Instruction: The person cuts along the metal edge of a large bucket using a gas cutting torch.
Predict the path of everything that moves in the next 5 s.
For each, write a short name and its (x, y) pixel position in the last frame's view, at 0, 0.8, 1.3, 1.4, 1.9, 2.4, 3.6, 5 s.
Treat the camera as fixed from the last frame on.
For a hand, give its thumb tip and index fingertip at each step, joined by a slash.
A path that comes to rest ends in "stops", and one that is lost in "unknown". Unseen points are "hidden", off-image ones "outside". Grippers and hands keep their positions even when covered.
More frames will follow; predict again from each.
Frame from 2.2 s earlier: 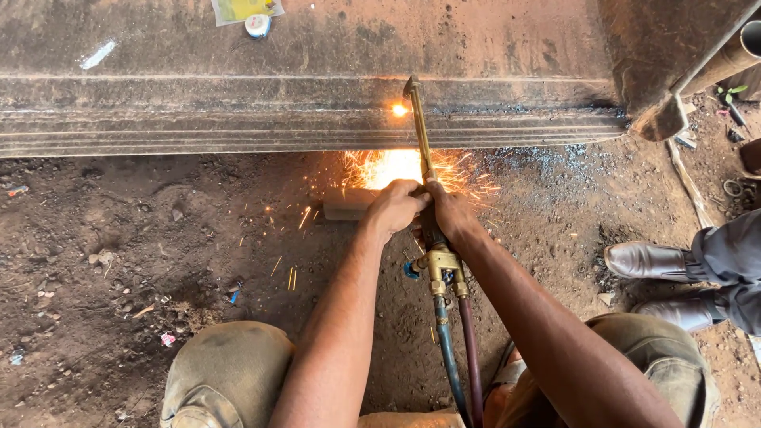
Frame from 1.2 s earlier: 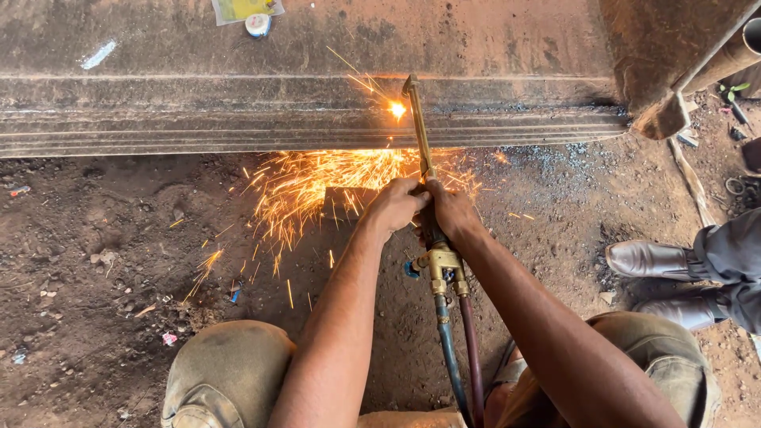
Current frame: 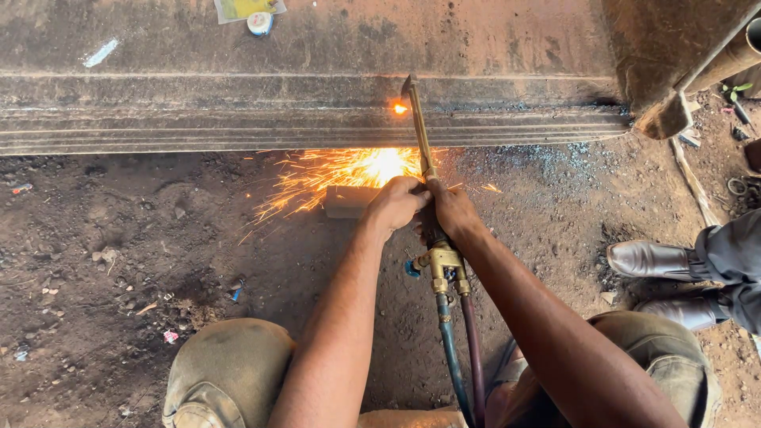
left hand: (431, 194)/(431, 199) (428, 195)/(424, 187) (428, 195)/(426, 192) (427, 194)/(419, 184) (426, 195)/(416, 180) (425, 196)/(426, 194) (427, 194)/(426, 190) (429, 193)/(431, 193)

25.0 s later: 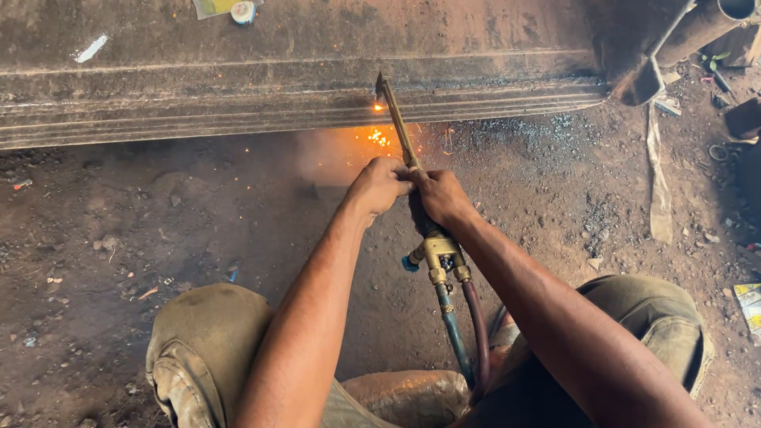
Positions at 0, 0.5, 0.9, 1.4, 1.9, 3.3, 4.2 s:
brass gas cutting torch: (413, 164) (412, 164) (412, 164) (427, 120) (426, 152) (416, 165) (419, 165)
left hand: (413, 187)/(416, 180) (413, 187)/(417, 179) (412, 188)/(415, 181) (431, 149)/(425, 124) (437, 186)/(437, 182) (417, 181)/(415, 201) (416, 180)/(413, 197)
right hand: (413, 168)/(406, 189) (412, 169)/(408, 192) (413, 170)/(407, 191) (433, 132)/(419, 138) (433, 155)/(403, 181) (424, 166)/(413, 192) (424, 164)/(411, 191)

